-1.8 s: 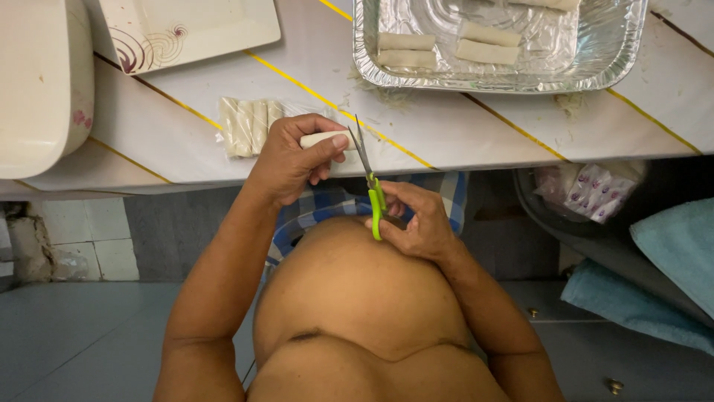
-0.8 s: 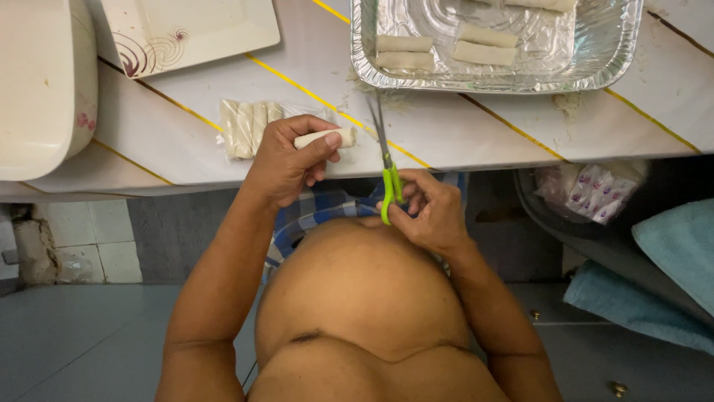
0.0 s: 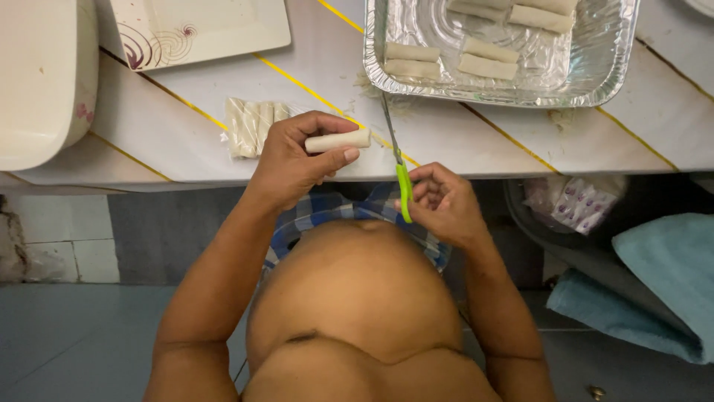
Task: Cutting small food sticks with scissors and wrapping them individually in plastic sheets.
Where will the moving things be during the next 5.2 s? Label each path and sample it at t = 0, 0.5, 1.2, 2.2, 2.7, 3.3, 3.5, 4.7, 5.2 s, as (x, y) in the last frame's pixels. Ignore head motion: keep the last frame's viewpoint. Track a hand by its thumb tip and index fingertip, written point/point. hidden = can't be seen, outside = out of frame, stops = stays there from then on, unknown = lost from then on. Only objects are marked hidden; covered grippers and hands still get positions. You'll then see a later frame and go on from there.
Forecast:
green-handled scissors: (399, 163) (384, 187) (374, 185) (371, 185) (373, 185) (385, 180) (399, 153) (398, 127) (398, 127)
white spring roll: (338, 141) (333, 139) (335, 148) (334, 148) (331, 147) (329, 145) (330, 146) (347, 159) (349, 164)
left hand: (357, 153)/(353, 129) (352, 148)/(348, 126) (353, 156)/(351, 135) (351, 158)/(349, 136) (348, 152)/(349, 136) (340, 145)/(347, 137) (342, 148)/(348, 136) (358, 161)/(361, 143) (362, 168)/(362, 147)
right hand: (403, 206)/(408, 176) (382, 235)/(377, 196) (370, 234)/(370, 192) (369, 233)/(368, 197) (371, 226)/(368, 196) (377, 227)/(379, 187) (407, 195)/(420, 156) (366, 171)/(379, 156) (369, 164)/(376, 155)

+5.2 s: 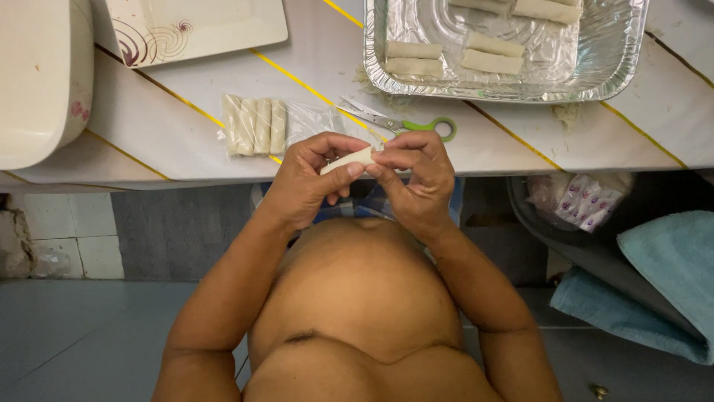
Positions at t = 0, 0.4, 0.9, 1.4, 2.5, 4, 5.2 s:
white spring roll: (348, 162) (347, 162) (329, 166) (266, 124) (269, 115) (266, 117) (327, 121)
left hand: (362, 166)/(362, 145) (359, 166)/(362, 145) (339, 173)/(338, 147) (272, 115)/(256, 113) (275, 104)/(256, 102) (276, 114)/(253, 105) (318, 112)/(319, 100)
right hand: (369, 163)/(375, 153) (362, 167)/(372, 155) (354, 177)/(361, 160) (330, 158)/(334, 145) (354, 139)/(357, 136) (347, 145)/(355, 133) (362, 156)/(376, 134)

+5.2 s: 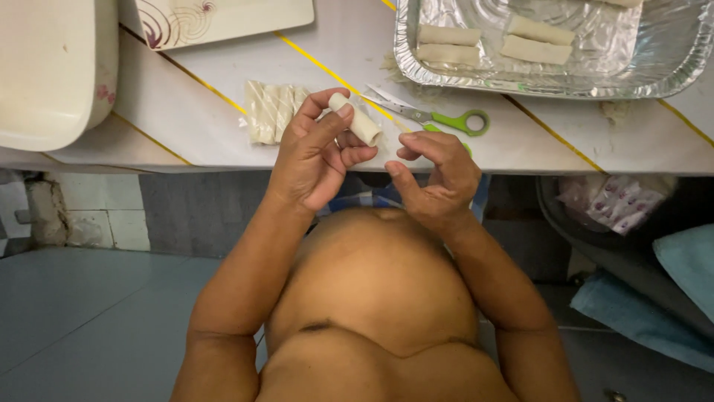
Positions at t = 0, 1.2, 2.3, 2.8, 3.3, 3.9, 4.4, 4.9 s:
green-handled scissors: (430, 116) (430, 116) (430, 116) (430, 116) (430, 116) (430, 116) (430, 116) (433, 134)
white spring roll: (355, 118) (356, 160) (290, 111) (307, 113) (307, 110) (313, 104) (331, 111) (322, 110)
clear plastic bag of spring rolls: (297, 112) (297, 112) (318, 124) (330, 127) (331, 124) (276, 117) stops
left hand: (346, 110)/(347, 95) (366, 175)/(358, 150) (296, 113)/(279, 114) (311, 118)/(296, 114) (318, 117)/(297, 110) (309, 91)/(315, 92) (328, 102)/(324, 110) (321, 96)/(319, 95)
right hand: (391, 160)/(408, 137) (381, 161)/(386, 153) (352, 113)/(352, 99) (364, 111)/(361, 99) (364, 112)/(366, 95) (357, 162)/(364, 129) (453, 150)/(457, 130) (462, 166)/(467, 146)

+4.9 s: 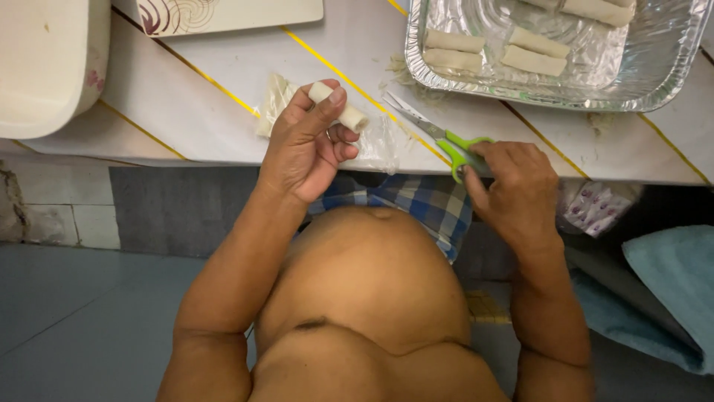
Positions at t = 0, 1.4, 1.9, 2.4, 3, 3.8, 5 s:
green-handled scissors: (442, 135) (412, 176) (400, 171) (399, 172) (396, 171) (414, 168) (416, 167)
white spring roll: (338, 106) (357, 126) (360, 126) (365, 130) (364, 133) (356, 131) (314, 119)
left hand: (339, 92)/(335, 91) (365, 123)/(361, 116) (370, 120)/(367, 118) (373, 123)/(370, 121) (375, 124)/(371, 125) (370, 130)/(364, 119) (340, 132)/(323, 95)
right hand: (467, 167)/(473, 148) (409, 233)/(410, 189) (400, 228)/(394, 182) (399, 228)/(386, 184) (392, 222)/(384, 183) (402, 221)/(401, 174) (403, 215)/(403, 177)

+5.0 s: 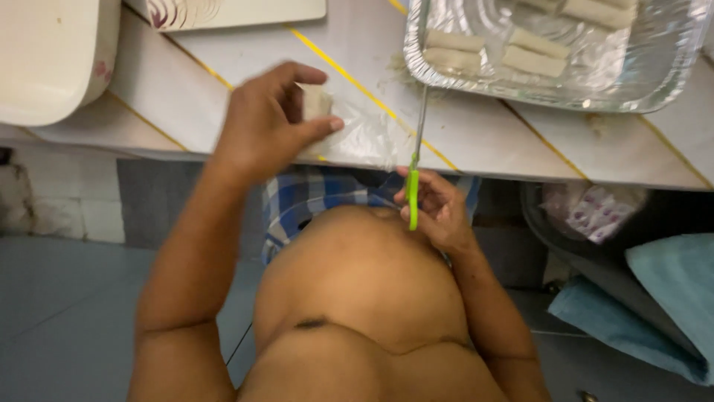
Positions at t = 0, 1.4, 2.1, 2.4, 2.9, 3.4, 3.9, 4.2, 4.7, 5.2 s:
green-handled scissors: (415, 162) (417, 160) (414, 161) (415, 165) (403, 171) (399, 173) (398, 172) (399, 172) (402, 173) (405, 175)
white spring roll: (315, 109) (314, 104) (328, 101) (352, 108) (374, 120) (373, 123) (373, 123) (373, 122) (376, 125) (377, 131)
left hand: (340, 124)/(324, 86) (330, 121)/(304, 91) (336, 105)/(323, 87) (360, 106)/(361, 98) (385, 114)/(389, 115) (385, 121)/(386, 122) (387, 120)/(388, 122) (387, 119)/(391, 117) (393, 128)/(395, 113) (393, 143)/(390, 117)
right hand: (401, 210)/(402, 173) (406, 209)/(409, 173) (404, 211)/(403, 171) (405, 215)/(405, 170) (398, 224)/(395, 179) (393, 225)/(390, 186) (393, 223)/(391, 189) (393, 221)/(392, 187) (396, 217)/(396, 188) (399, 227)/(395, 188)

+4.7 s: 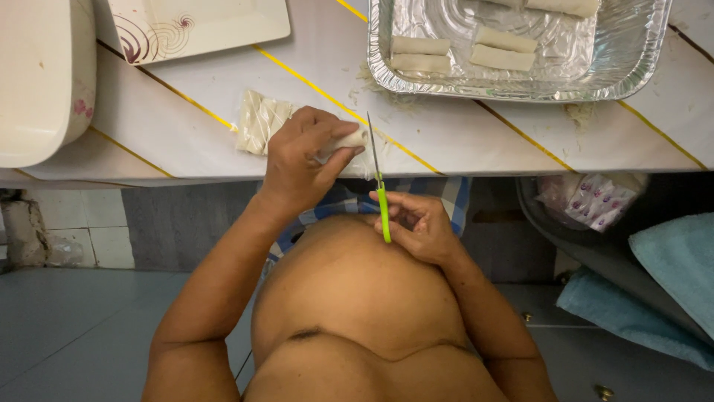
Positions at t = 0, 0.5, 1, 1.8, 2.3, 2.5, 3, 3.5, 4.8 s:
left hand: (358, 140)/(357, 126) (360, 155)/(353, 130) (360, 154)/(356, 131) (355, 151)/(356, 129) (357, 160)/(357, 131) (359, 159)/(357, 130) (364, 155)/(362, 131) (362, 153)/(363, 131) (360, 150)/(364, 135)

